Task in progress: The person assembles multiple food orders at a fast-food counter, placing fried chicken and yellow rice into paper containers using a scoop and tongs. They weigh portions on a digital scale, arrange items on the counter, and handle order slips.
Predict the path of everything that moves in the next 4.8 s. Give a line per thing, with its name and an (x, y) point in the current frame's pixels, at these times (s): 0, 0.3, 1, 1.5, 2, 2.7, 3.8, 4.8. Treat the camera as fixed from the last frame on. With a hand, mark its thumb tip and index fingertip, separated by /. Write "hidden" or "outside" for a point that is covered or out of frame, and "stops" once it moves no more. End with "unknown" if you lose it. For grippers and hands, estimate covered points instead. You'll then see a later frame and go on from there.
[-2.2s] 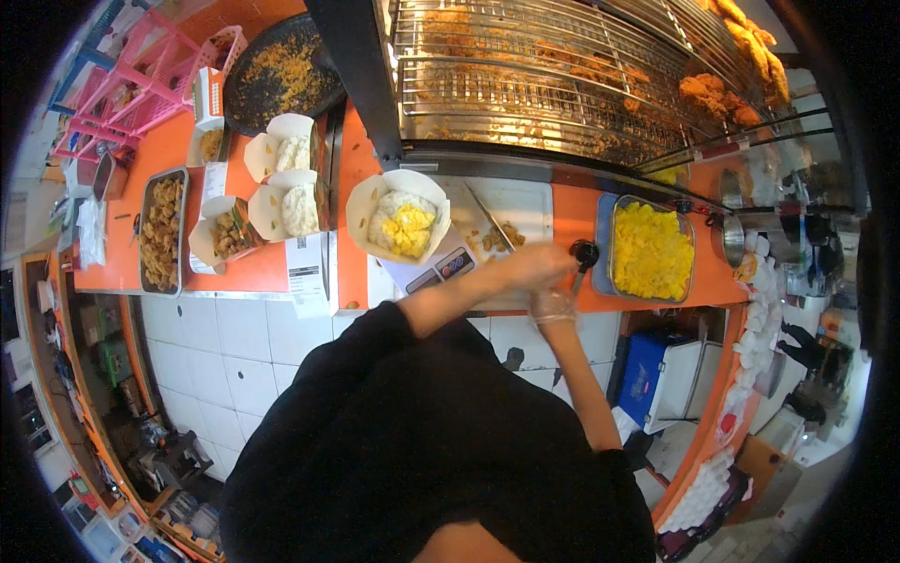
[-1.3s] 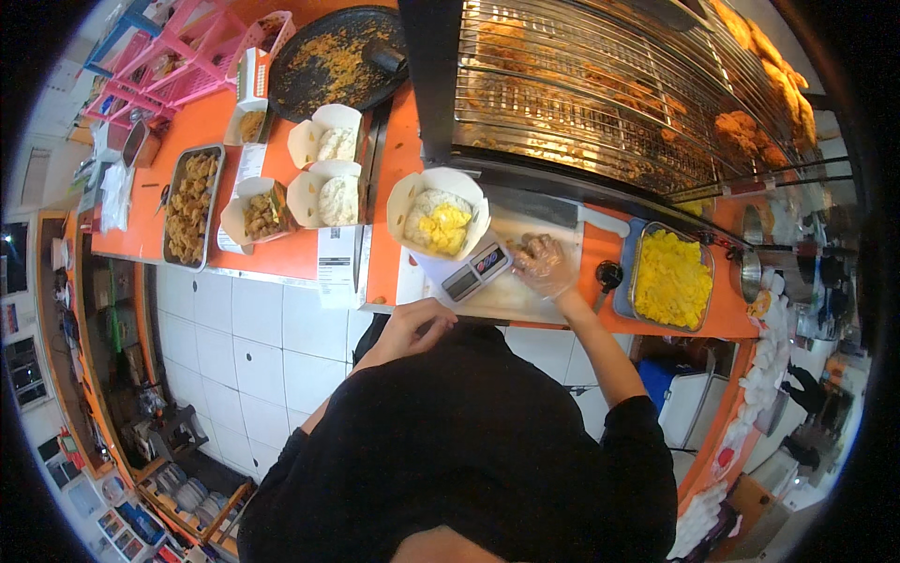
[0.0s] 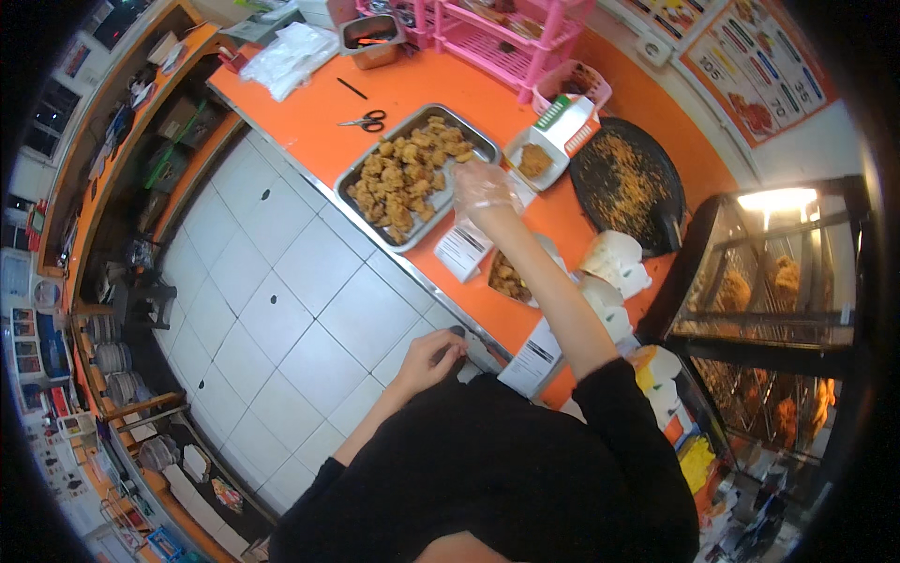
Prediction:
white-handled kitchen knife: (669, 398) (669, 398) (669, 398) (669, 398) (669, 398) (669, 398) (635, 423) (620, 409)
handful of fried chicken pieces: hidden hidden (446, 189) (432, 193) (532, 282) (639, 419) stops
left hand: (456, 348)/(462, 346) (405, 341)/(412, 339) (407, 338)/(413, 337) (409, 343)/(416, 342) (448, 351)/(454, 354) (597, 437)/(601, 441) (658, 467)/(665, 463) (646, 448)/(648, 442)
right hand: (467, 191)/(466, 185) (462, 159)/(463, 150) (443, 187)/(449, 180) (420, 190)/(436, 184) (533, 298)/(527, 285) (642, 427)/(659, 421) (614, 462)/(617, 456) (598, 450)/(601, 447)

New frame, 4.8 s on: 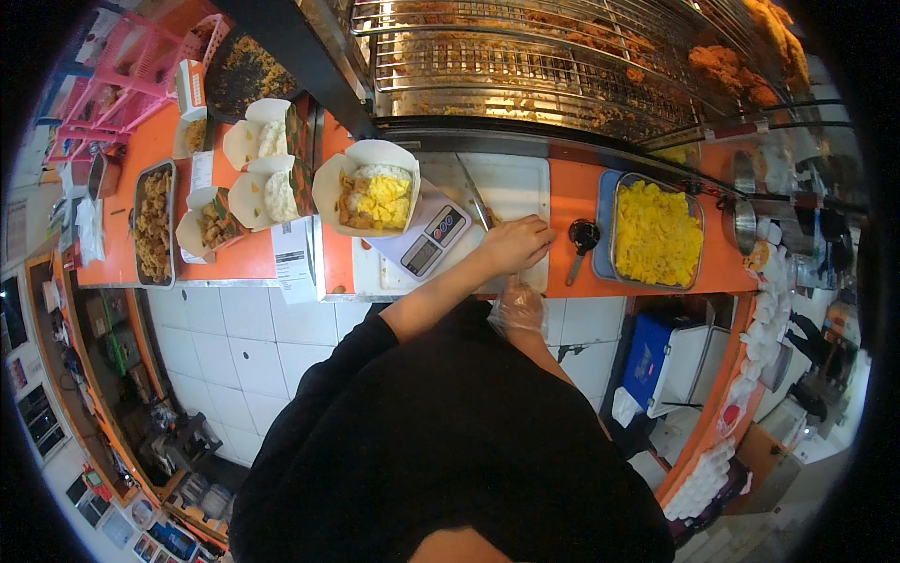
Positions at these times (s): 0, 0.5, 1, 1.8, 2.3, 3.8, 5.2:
white-handled kitchen knife: (488, 224) (522, 233) (506, 221) (517, 167) stops
paper box of rice and egg: (367, 190) (367, 190) (367, 190) (367, 190) (367, 190) (368, 200) (200, 149)
handful of fried chicken pieces: (491, 220) (491, 220) (491, 220) (491, 220) (508, 204) (354, 202) (201, 156)
left hand: (549, 249)/(549, 239) (580, 274)/(582, 264) (563, 256)/(562, 247) (414, 305)/(416, 304) (406, 301)/(407, 300) (334, 194)/(341, 188) (151, 331)/(152, 324)
right hand: (504, 284)/(509, 278) (541, 294)/(544, 293) (529, 284)/(531, 271) (526, 219)/(539, 182) (497, 210)/(497, 203) (428, 241)/(418, 234) (171, 185)/(175, 171)

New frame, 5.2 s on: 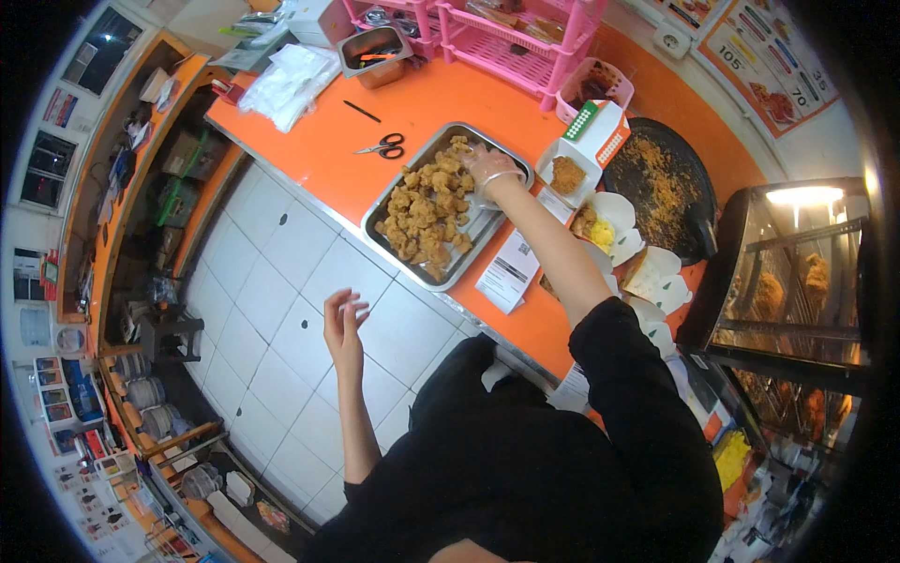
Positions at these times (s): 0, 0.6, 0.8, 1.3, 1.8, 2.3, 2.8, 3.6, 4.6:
paper box of white rice: (650, 327) (637, 322) (633, 321) (623, 317) (673, 391) (686, 394) stops
handful of fried chicken pieces: (471, 159) (540, 177) (651, 338) (687, 415) (689, 414) (681, 412) stops
left hand: (349, 302)/(349, 290) (521, 328)/(526, 321) (590, 368)/(585, 360) (603, 322)/(582, 323) (632, 390)/(621, 375) (657, 385)/(646, 383) (648, 401)/(627, 396) (636, 411)/(616, 405) (644, 427)/(628, 431)
right hand: (470, 167)/(477, 155) (549, 178)/(537, 161) (658, 337)/(655, 315) (687, 414)/(696, 408) (687, 420)/(702, 408) (660, 422)/(671, 409) (694, 422)/(705, 409) (667, 419)/(674, 408) (712, 408)/(713, 398)

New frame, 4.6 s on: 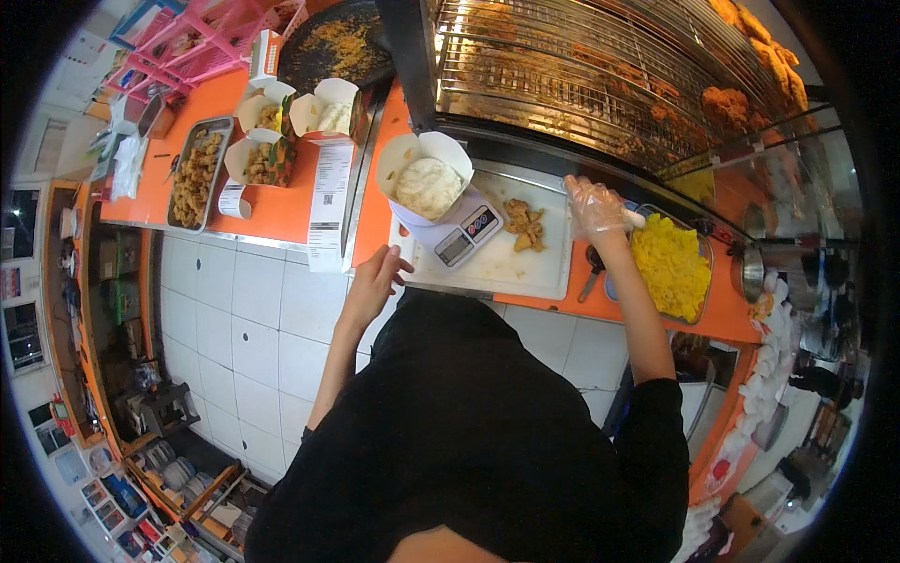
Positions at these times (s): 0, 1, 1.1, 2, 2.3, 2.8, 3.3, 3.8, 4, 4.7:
white-handled kitchen knife: (558, 184) (525, 245) (525, 241) (540, 232) (539, 234) (551, 240) (557, 234) (550, 186) stops
handful of fried chicken pieces: (523, 224) (523, 224) (523, 224) (523, 224) (523, 224) (523, 224) (523, 224) (523, 224) (523, 224) (530, 199)
left hand: (396, 246)/(404, 264) (582, 253)/(576, 245) (582, 252)/(576, 245) (598, 258)/(594, 251) (596, 262)/(592, 253) (606, 274)/(604, 265) (599, 280)/(597, 272) (439, 299)/(436, 302) stops
right hand: (575, 200)/(573, 189) (533, 304)/(542, 291) (533, 304)/(542, 291) (553, 303)/(560, 291) (553, 298)/(559, 286) (556, 310)/(568, 292) (581, 284)/(584, 268) (569, 201)/(563, 181) (539, 214)/(539, 180) (524, 202)/(526, 183)

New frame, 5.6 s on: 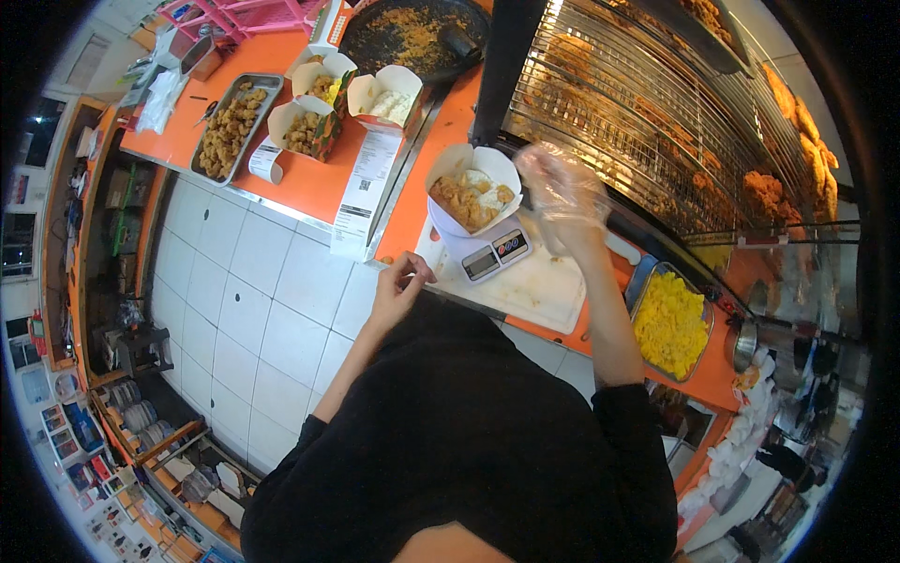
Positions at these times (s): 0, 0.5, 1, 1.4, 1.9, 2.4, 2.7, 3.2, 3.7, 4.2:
paper box of white rice: (474, 189) (473, 191) (468, 191) (366, 186) (350, 203) (365, 160) (385, 111) (385, 104) stops
yellow paper box of white rice: (384, 97) (384, 97) (384, 97) (384, 97) (405, 102) (456, 94) (487, 191) (477, 189) stops
handful of fried chicken pieces: (465, 200) (466, 202) (458, 199) (355, 194) (344, 203) (358, 165) (382, 121) (382, 110) stops
left hand: (425, 272)/(423, 272) (478, 247)/(420, 193) (479, 227)/(434, 177) (381, 226)/(356, 178) (364, 232)/(354, 187) (384, 201)/(362, 153) (406, 152)/(373, 106) (377, 199)/(353, 164) (356, 209)/(337, 182) (321, 210)/(303, 190)
right hand: (530, 167)/(526, 167) (557, 263)/(555, 250) (511, 178)/(508, 172) (453, 152)/(455, 149) (427, 116)/(446, 128) (529, 156)/(548, 150) (554, 244)/(563, 243) (541, 264)/(542, 260) (528, 275)/(526, 250) (509, 293)/(515, 274)

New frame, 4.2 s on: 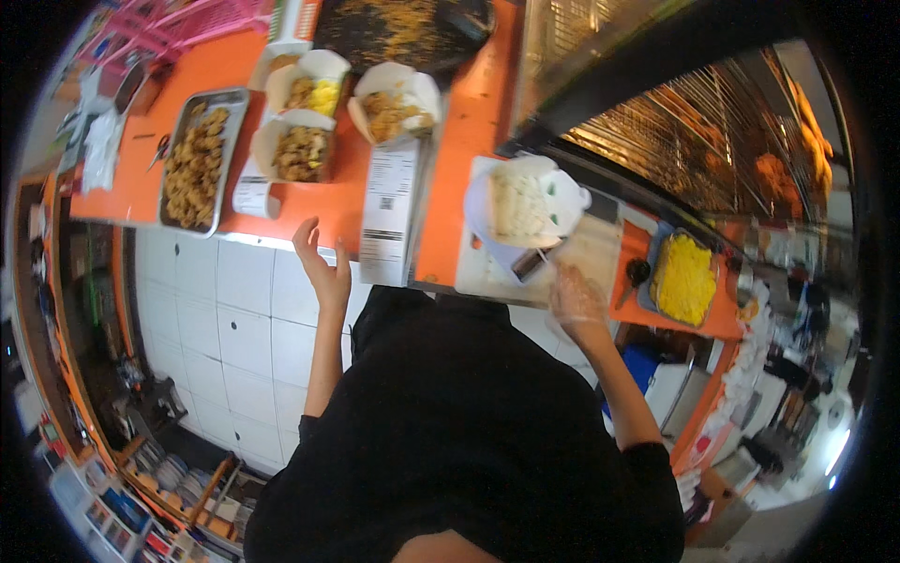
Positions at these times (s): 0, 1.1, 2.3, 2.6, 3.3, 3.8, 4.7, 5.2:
white-handled kitchen knife: (607, 210) (607, 210) (607, 210) (607, 210) (609, 211) (626, 272) (593, 268) (590, 266)
handful of fried chicken pieces: hidden (229, 149) (613, 261) (584, 244) stops
left hand: (337, 238)/(311, 221) (258, 223)/(254, 230) (250, 245)/(245, 250) (285, 270)/(274, 268) (509, 283)/(507, 266) (540, 282)/(541, 273) (635, 292)/(637, 282) (635, 288)/(640, 276)
right hand: (554, 285)/(554, 264) (234, 161)/(226, 136) (590, 267)/(598, 233) (570, 237)/(589, 216) (617, 252)/(624, 215) (625, 310)/(629, 304) (594, 320)/(597, 314) (589, 315)/(593, 301)

